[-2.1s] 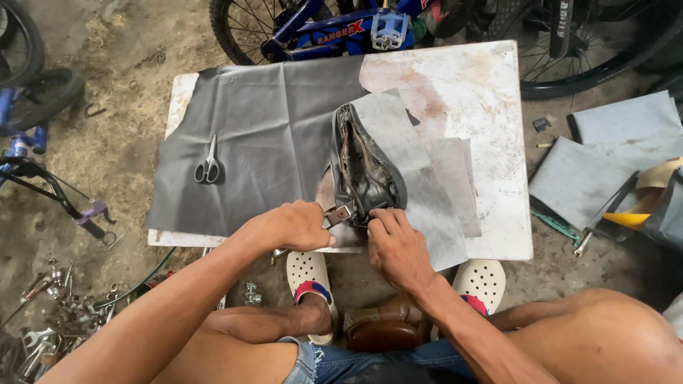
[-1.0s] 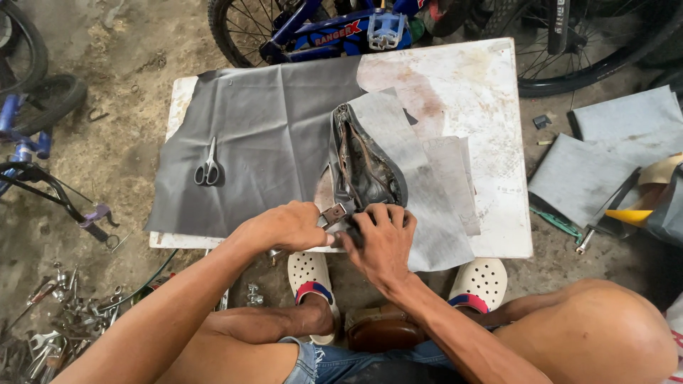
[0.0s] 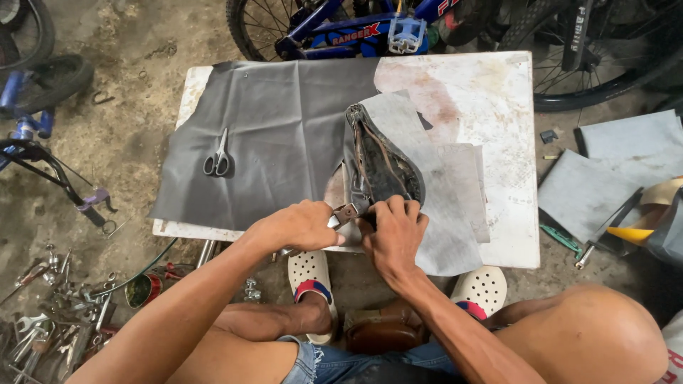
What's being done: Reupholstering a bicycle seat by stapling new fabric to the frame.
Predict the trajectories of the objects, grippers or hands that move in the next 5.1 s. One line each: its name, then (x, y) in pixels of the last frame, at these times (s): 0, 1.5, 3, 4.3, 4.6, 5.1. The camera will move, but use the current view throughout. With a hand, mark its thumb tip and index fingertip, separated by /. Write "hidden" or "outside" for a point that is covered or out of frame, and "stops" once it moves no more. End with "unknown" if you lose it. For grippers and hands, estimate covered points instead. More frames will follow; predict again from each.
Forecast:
black bicycle seat: (381, 169) (370, 165) (361, 167) (342, 185) stops
metal staple gun with green trim: (335, 219) (329, 223) (334, 217) (342, 239) stops
cut seat cover fabric, black with grey backing: (431, 181) (424, 182) (413, 180) (407, 168) stops
left hand: (339, 239)/(321, 227) (334, 242)/(317, 231) (336, 237)/(314, 219) (354, 246)/(336, 244) (353, 248)/(336, 249) (355, 254)/(335, 256)
right hand: (360, 223)/(371, 214) (368, 236)/(363, 206) (365, 265)/(360, 244) (385, 218)/(361, 180) (383, 220)/(365, 187) (384, 220)/(365, 178)

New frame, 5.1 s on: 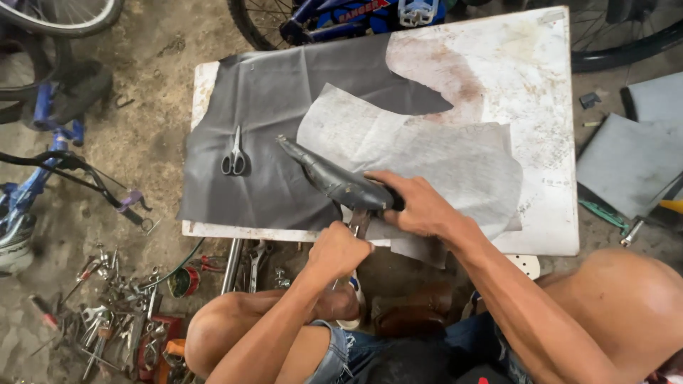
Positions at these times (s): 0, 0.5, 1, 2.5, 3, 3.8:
black bicycle seat: (341, 183) (354, 175) (378, 168) (369, 172) stops
metal staple gun with green trim: (354, 237) (317, 257) (355, 247) (380, 244) (372, 235) (370, 232)
cut seat cover fabric, black with grey backing: (411, 158) (416, 155) (422, 151) (426, 151) stops
left hand: (365, 250)/(347, 252) (332, 277)/(336, 262) (370, 263)/(363, 263) (393, 252)/(371, 250) (390, 242)/(377, 239) (386, 238)/(363, 242)
right hand: (388, 215)/(365, 173) (390, 194)/(384, 171) (410, 200)/(408, 170) (403, 205)/(406, 179) (404, 205)/(406, 183) (406, 214)/(406, 190)

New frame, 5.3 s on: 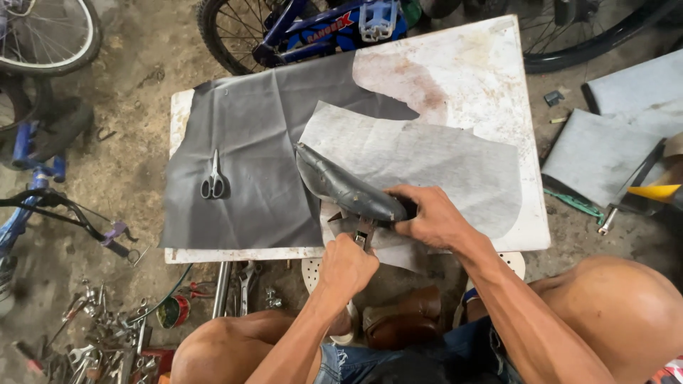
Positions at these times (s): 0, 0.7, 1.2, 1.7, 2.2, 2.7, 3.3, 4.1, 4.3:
metal staple gun with green trim: (360, 240) (353, 257) (363, 250) (356, 248) (358, 243) (360, 242) (360, 247) (349, 251) (350, 250)
left hand: (369, 247)/(355, 246) (367, 274)/(359, 267) (376, 260)/(354, 265) (372, 251)/(352, 255) (376, 247)/(352, 249) (376, 253)/(357, 255) (372, 260)/(362, 251) (358, 265)/(346, 259) (358, 262)/(345, 255)

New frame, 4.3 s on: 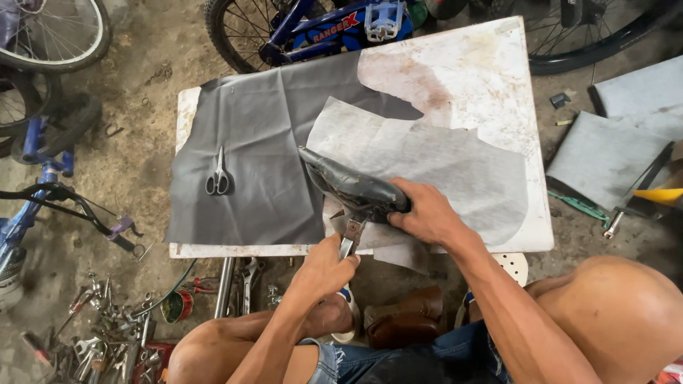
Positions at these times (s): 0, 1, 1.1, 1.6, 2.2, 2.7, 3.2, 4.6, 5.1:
metal staple gun with green trim: (348, 243) (358, 228) (359, 227) (356, 239) (292, 222) (177, 203) (264, 227) (357, 229) (359, 225)
left hand: (356, 255)/(343, 248) (370, 246)/(343, 244) (369, 246)/(342, 242) (370, 249)/(349, 243) (309, 235)/(286, 229) (225, 201)/(215, 204) (293, 241)/(293, 232) (370, 239)/(347, 236) (373, 246)/(351, 242)
right hand: (392, 218)/(383, 188) (395, 222)/(386, 193) (395, 222)/(386, 191) (392, 217)/(387, 190) (392, 217)/(389, 194) (387, 218)/(387, 192) (387, 218)/(387, 193) (395, 221)/(393, 203) (397, 229)/(396, 211)

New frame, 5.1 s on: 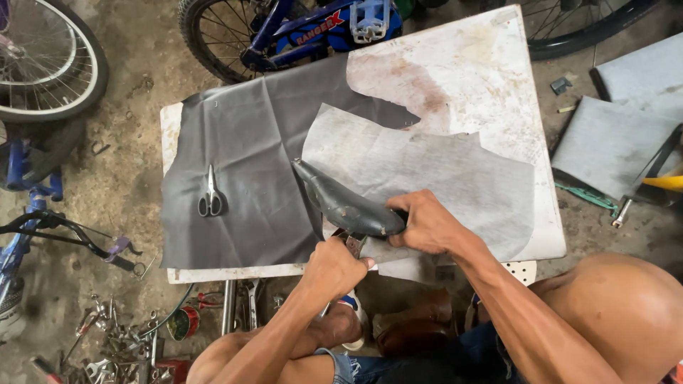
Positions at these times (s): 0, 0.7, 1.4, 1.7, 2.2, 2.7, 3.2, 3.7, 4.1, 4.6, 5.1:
black bicycle seat: (346, 206) (345, 202) (352, 198) (356, 196) (327, 214) (303, 246) (335, 266) (354, 192) (356, 209) (362, 206) (343, 214)
metal staple gun with green trim: (351, 250) (353, 251) (245, 235) (227, 264) (125, 338) stops
cut seat cover fabric, black with grey backing: (418, 173) (418, 170) (417, 175) (416, 177) (376, 266) (347, 221) (363, 212) (379, 217) (306, 235) (306, 235) (313, 249)
left hand: (370, 260)/(347, 255) (366, 257)/(351, 246) (279, 241)/(246, 228) (275, 230)/(253, 211) (312, 213)/(325, 220) (268, 284)/(268, 222) (263, 301)/(274, 238) (313, 195)/(305, 160) (351, 277)/(311, 238) (332, 267)/(334, 247) (320, 240)/(319, 229)
right hand: (393, 242)/(390, 223) (393, 235)/(390, 215) (374, 221)/(387, 189) (385, 200)/(395, 184) (349, 228)/(350, 218) (429, 175)/(417, 159) (450, 196)/(432, 194) (444, 187)/(438, 181) (433, 206)/(433, 203) (435, 213)/(437, 218) (440, 225)/(477, 163)

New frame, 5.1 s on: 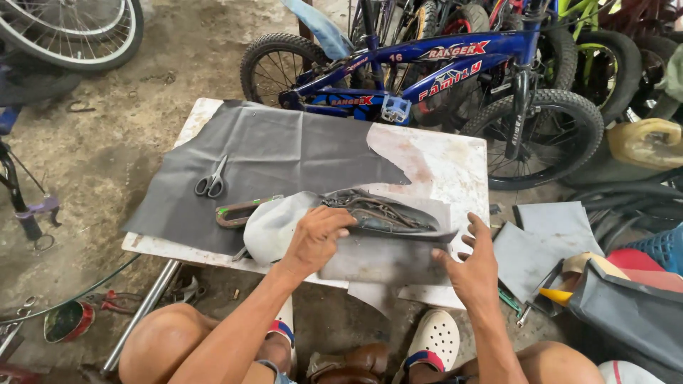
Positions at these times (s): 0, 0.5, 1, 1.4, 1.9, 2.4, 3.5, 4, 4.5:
black bicycle seat: (376, 215) (389, 206) (363, 212) (350, 206) (379, 210) (388, 207) (353, 210) (348, 209) (369, 201)
cut seat cover fabric, black with grey backing: (336, 237) (380, 218) (362, 260) (348, 250) (374, 209) (367, 221) (329, 200) (311, 181) (355, 214)
left hand: (344, 233)/(352, 221) (314, 203)/(319, 188) (283, 180)/(284, 174) (282, 177)/(293, 174) (313, 192)/(316, 182) (318, 198)/(322, 190) (287, 211)/(296, 207) (292, 232)/(304, 229) (331, 155)/(333, 149)
right hand: (436, 252)/(473, 215) (449, 259)/(466, 214) (445, 266)/(421, 248) (415, 273)/(394, 255) (462, 226)/(450, 224) (471, 203)/(455, 208) (417, 302)/(424, 293) (406, 302)/(418, 294) (391, 280)/(397, 272)

